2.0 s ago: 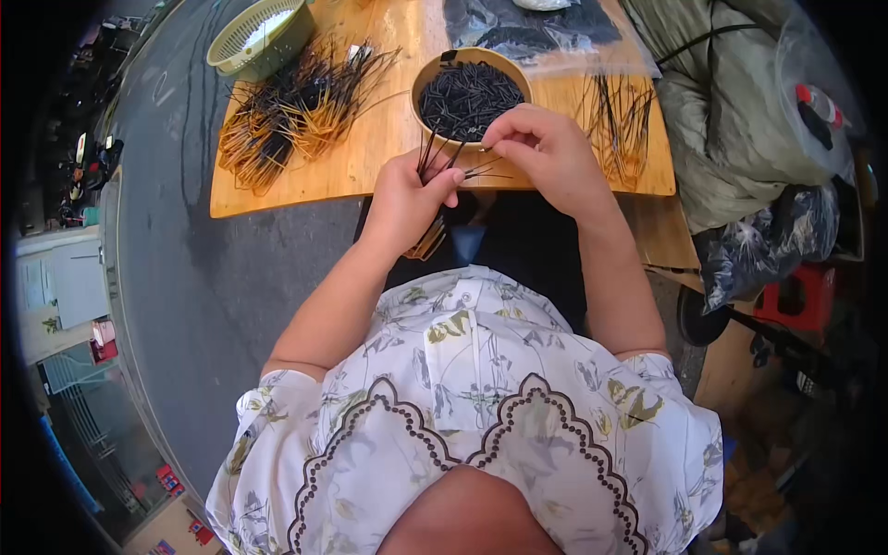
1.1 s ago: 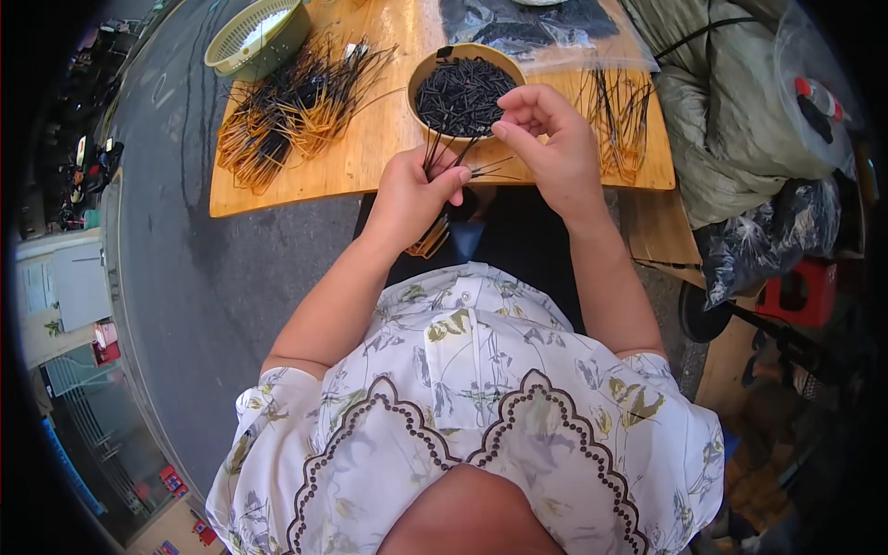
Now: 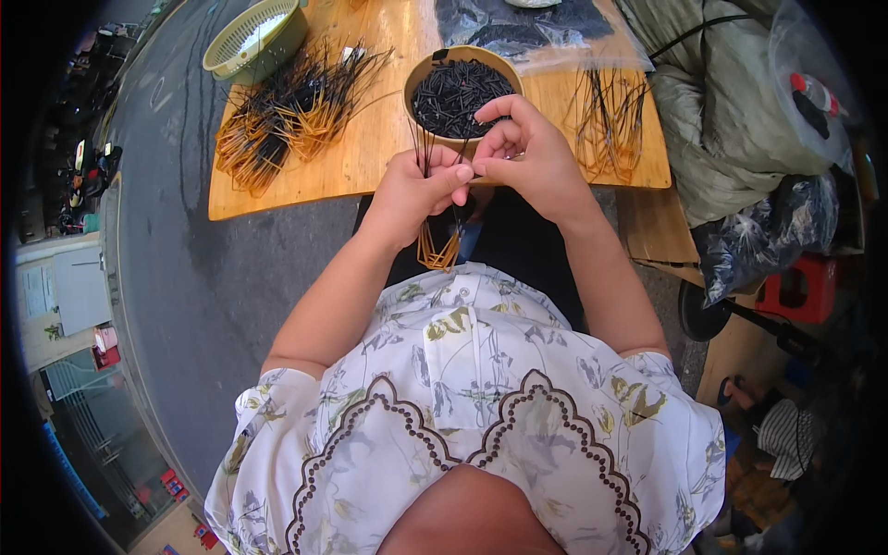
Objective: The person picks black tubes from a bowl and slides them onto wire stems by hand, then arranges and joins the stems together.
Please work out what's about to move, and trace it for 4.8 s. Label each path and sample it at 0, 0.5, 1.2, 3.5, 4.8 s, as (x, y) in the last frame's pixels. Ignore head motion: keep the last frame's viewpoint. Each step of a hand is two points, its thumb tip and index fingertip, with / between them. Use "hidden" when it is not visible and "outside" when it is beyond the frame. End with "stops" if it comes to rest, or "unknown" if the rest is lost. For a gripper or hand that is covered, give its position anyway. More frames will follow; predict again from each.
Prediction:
bundle of black and orange wire stems: (437, 198) (416, 206) (412, 213) (421, 212) (418, 202)
left hand: (468, 173)/(464, 174) (439, 169)/(431, 175) (430, 169)/(428, 177) (451, 180)/(447, 186) (444, 170)/(440, 174)
right hand: (480, 163)/(481, 120) (474, 99)/(476, 97) (460, 103)/(463, 100) (473, 129)/(468, 113) (477, 107)/(478, 102)

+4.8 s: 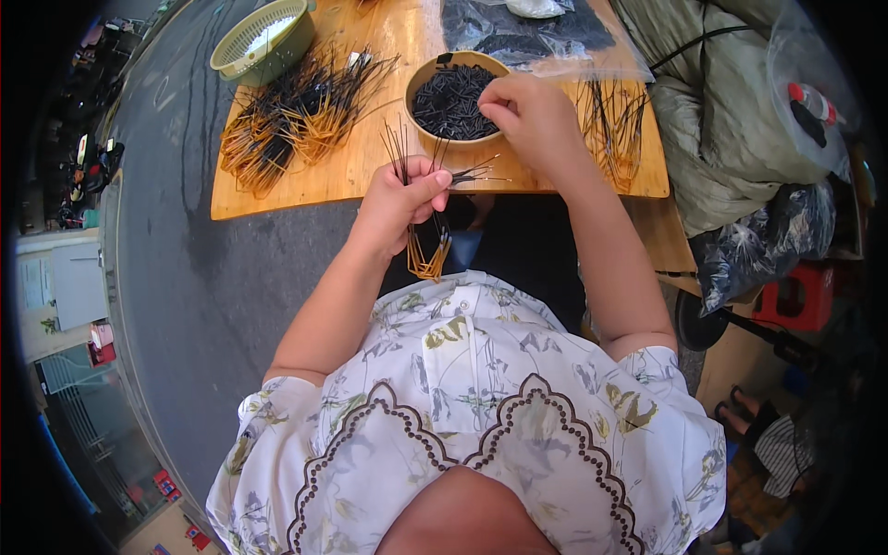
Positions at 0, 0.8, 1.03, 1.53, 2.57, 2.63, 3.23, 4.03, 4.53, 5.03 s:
bundle of black and orange wire stems: (423, 208) (420, 211) (417, 211) (417, 209) (419, 213) (419, 214) (425, 210) (415, 219) (419, 222) (425, 227)
small black tube: hidden hidden hidden (453, 125) (460, 133) (460, 133) (447, 174) hidden hidden hidden
right hand: (483, 116)/(485, 112) (463, 96)/(465, 91) (470, 91)/(465, 84) (466, 121)/(462, 113) (471, 130)/(469, 122) (472, 131)/(470, 124) (461, 180)/(462, 177) (461, 92)/(468, 88) (463, 117)/(458, 97) (472, 126)/(464, 98)

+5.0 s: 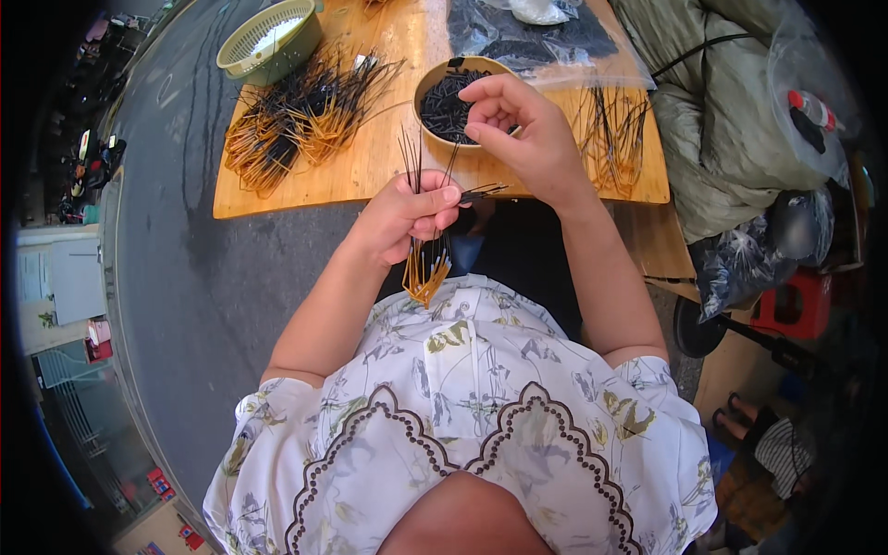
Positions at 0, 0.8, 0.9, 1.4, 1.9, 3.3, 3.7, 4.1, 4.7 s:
bundle of black and orange wire stems: (427, 229) (436, 222) (436, 222) (425, 225) (421, 227) (445, 223) (455, 217) (468, 215) (470, 214)
small black tube: (463, 129) (479, 173) (474, 182) hidden hidden hidden hidden hidden hidden
left hand: (454, 189)/(456, 198) (475, 201)/(471, 203) (477, 201)/(473, 203) (449, 192)/(451, 198) (446, 191)/(450, 199) (477, 202)/(479, 203) (478, 185)/(486, 192) (498, 193)/(501, 200) (496, 187)/(504, 201)
right hand: (476, 129)/(469, 102) (489, 171)/(488, 168) (488, 181)/(485, 177) (475, 107)/(476, 104) (468, 97)/(472, 94) (479, 192)/(473, 184) (505, 170)/(493, 152) (517, 154)/(506, 151) (508, 156)/(501, 156)

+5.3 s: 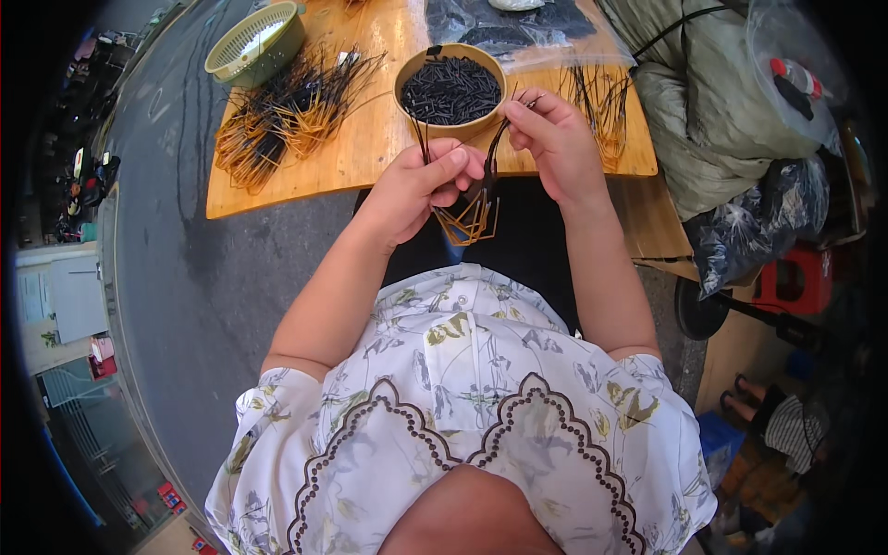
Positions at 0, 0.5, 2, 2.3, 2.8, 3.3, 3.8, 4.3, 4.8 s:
bundle of black and orange wire stems: (463, 183) (466, 182) (455, 172) (447, 170) (434, 173) (386, 182) (411, 192) (422, 196) (426, 197)
left hand: (462, 149)/(480, 159) (471, 147)/(493, 168) (479, 149)/(475, 140) (473, 162)/(464, 153) (454, 149)/(450, 148) (400, 165)/(401, 162) (426, 173)/(428, 170) (440, 181)/(440, 179) (441, 182)/(443, 179)
right hand: (514, 105)/(507, 107) (500, 103)/(491, 103) (481, 125)/(473, 126) (470, 127)/(467, 120) (459, 133)/(458, 131) (498, 403)/(530, 386) (473, 449)/(486, 394) (384, 479)/(402, 425) (309, 477)/(360, 471)

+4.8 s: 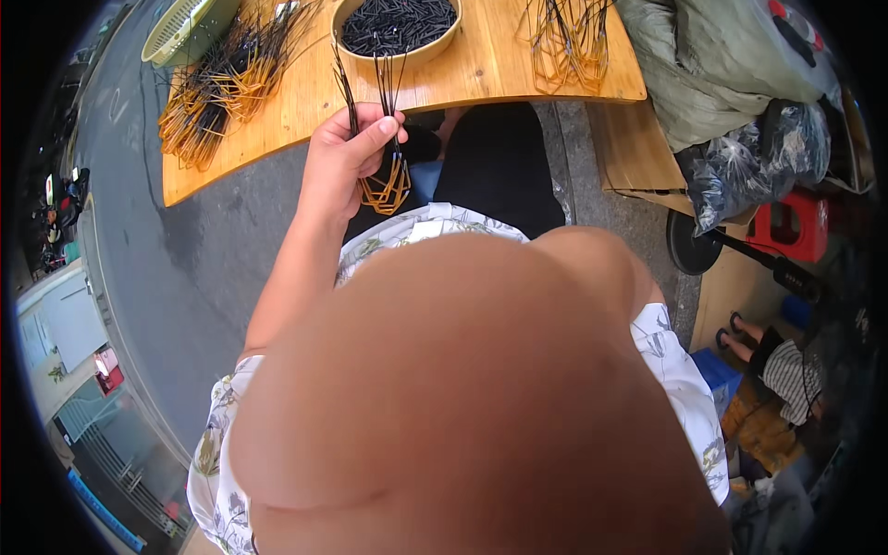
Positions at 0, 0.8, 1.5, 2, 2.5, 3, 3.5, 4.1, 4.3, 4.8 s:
bundle of black and orange wire stems: (377, 142) (366, 132) (341, 122) (345, 119) (349, 120) (348, 117) (352, 110) (358, 108) (359, 109) (368, 109)
left hand: (392, 122)/(395, 119) (379, 113)/(372, 114) (357, 102)/(358, 98) (362, 100)/(359, 97) (363, 95)/(363, 93) (360, 86)/(357, 89) (366, 83)/(361, 84) (365, 80)/(364, 83) (369, 84)/(364, 87) (389, 85)/(381, 87)

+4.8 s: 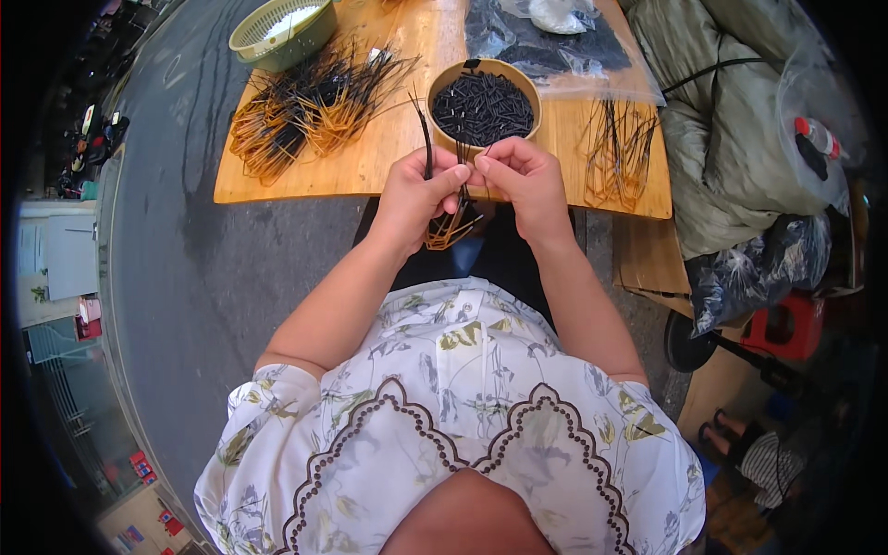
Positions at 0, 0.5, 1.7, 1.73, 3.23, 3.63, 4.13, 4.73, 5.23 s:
bundle of black and orange wire stems: (445, 186) (438, 191) (441, 194) (441, 194) (439, 194) (436, 191) (416, 190) (417, 187) (428, 189)
small black tube: hidden hidden (511, 144) (511, 144) (469, 180) hidden hidden hidden hidden
small black tube: hidden hidden hidden hidden hidden hidden hidden (472, 105) (481, 129)
left hand: (468, 170)/(461, 170) (461, 177)/(456, 175) (458, 186)/(454, 184) (458, 186)/(454, 184) (458, 183)/(454, 179) (461, 179)/(456, 172) (439, 176)/(435, 173) (441, 172)/(435, 171) (449, 176)/(445, 174)
right hand: (482, 159)/(484, 159) (505, 173)/(501, 163) (524, 143)/(522, 129) (524, 143)/(522, 129) (484, 173)/(488, 169) (475, 179)/(481, 177) (471, 118)/(478, 112) (476, 98)/(481, 93) (489, 127)/(494, 104)

